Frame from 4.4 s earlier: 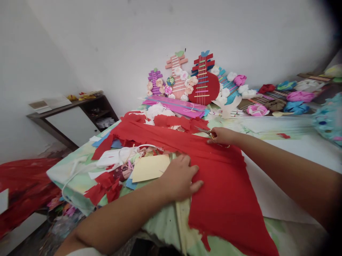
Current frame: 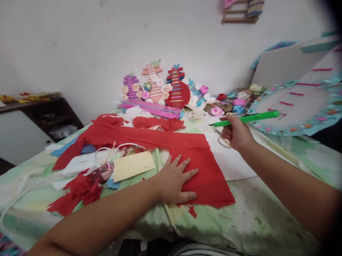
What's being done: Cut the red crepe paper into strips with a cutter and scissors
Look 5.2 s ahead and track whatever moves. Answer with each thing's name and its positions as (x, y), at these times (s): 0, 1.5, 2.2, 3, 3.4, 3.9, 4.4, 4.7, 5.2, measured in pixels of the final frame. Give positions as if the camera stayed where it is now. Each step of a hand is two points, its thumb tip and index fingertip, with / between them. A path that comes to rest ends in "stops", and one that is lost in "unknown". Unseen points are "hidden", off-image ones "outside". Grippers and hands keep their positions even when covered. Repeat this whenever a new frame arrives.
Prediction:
large red crepe paper sheet: (187, 152) (181, 155) stops
green and black utility cutter: (246, 119) (185, 125) (186, 127) (188, 128) stops
left hand: (198, 198)/(198, 170) (192, 203)/(201, 173) (193, 202)/(200, 173) (197, 200)/(200, 173) (197, 203)/(200, 172) (199, 202)/(200, 173) (198, 204)/(200, 173) (199, 202)/(200, 172) (199, 201)/(199, 173)
right hand: (223, 117)/(218, 122) (174, 143)/(174, 142) (173, 147)/(173, 146) (174, 146)/(173, 146) (175, 146)/(174, 146) stops

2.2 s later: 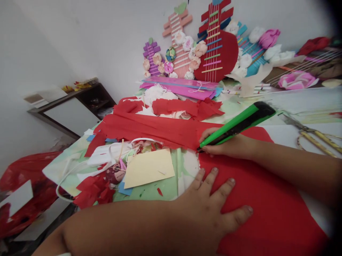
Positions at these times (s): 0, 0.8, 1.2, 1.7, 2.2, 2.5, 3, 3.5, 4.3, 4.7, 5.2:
green and black utility cutter: (237, 125) (240, 128) (243, 126) (242, 126) (244, 125) (242, 128) (246, 125) (244, 127) (250, 125) (249, 126) (249, 122)
right hand: (203, 150)/(202, 147) (204, 150)/(202, 148) (207, 149)/(204, 147) (205, 147)/(204, 146) (208, 147)/(206, 146) (207, 152)/(204, 148) (209, 148)/(207, 146) (209, 151)/(206, 149) (213, 150)/(209, 147) (213, 152)/(208, 150) (215, 148)/(211, 147)

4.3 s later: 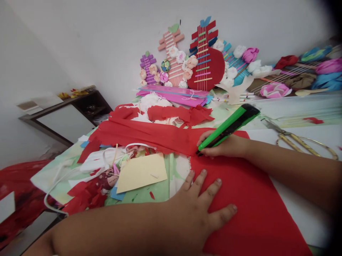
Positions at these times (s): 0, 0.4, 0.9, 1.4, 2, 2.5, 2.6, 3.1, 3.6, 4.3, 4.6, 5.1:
green and black utility cutter: (229, 128) (228, 130) (228, 126) (229, 125) (230, 129) (235, 125) (233, 125) (234, 129) (235, 128) stops

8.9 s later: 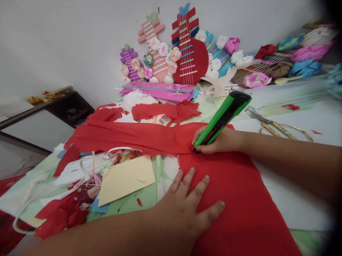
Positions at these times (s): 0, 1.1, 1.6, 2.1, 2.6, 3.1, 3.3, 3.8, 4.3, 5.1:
large red crepe paper sheet: (195, 161) (196, 160) (195, 159) (196, 160) (195, 158) (195, 159) (195, 159) (201, 158) (207, 155) (200, 158)
green and black utility cutter: (222, 121) (223, 116) (224, 116) (225, 120) (232, 108) (228, 113) (229, 115) (250, 75) (285, 108) (217, 154)
left hand: (200, 247)/(225, 202) outside/(226, 204) (202, 247)/(226, 204) (200, 245)/(227, 204) (199, 253)/(227, 203) (202, 246)/(226, 202) (202, 244)/(227, 203) (224, 238)/(210, 194) (219, 200)/(213, 170) (220, 210)/(213, 178)
right hand: (198, 150)/(197, 149) (201, 147)/(201, 145) (203, 148)/(202, 145) (202, 151)/(201, 150) (204, 144)/(202, 143) (204, 147)/(202, 145) (204, 148)/(203, 148) (202, 121)/(198, 119) (224, 121)/(218, 126) (200, 150)/(193, 132)

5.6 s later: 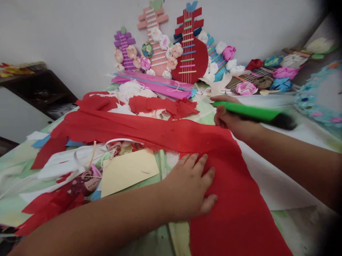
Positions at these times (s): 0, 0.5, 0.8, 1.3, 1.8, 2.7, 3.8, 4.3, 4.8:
green and black utility cutter: (254, 114) (252, 116) (245, 123) (242, 119) (246, 118) (255, 115) (247, 117) (245, 116) (246, 122)
left hand: (216, 198)/(213, 169) (217, 197)/(212, 169) (216, 198)/(211, 169) (216, 197)/(210, 169) (216, 198)/(211, 168) (218, 202)/(213, 172) (219, 210)/(216, 176) stops
right hand: (217, 108)/(210, 100) (207, 136)/(212, 140) (202, 144)/(215, 145) (200, 144)/(213, 146) (201, 144)/(214, 146) (206, 135)/(206, 135) (202, 145)/(214, 148) (201, 146)/(213, 149) (199, 151)/(208, 150)

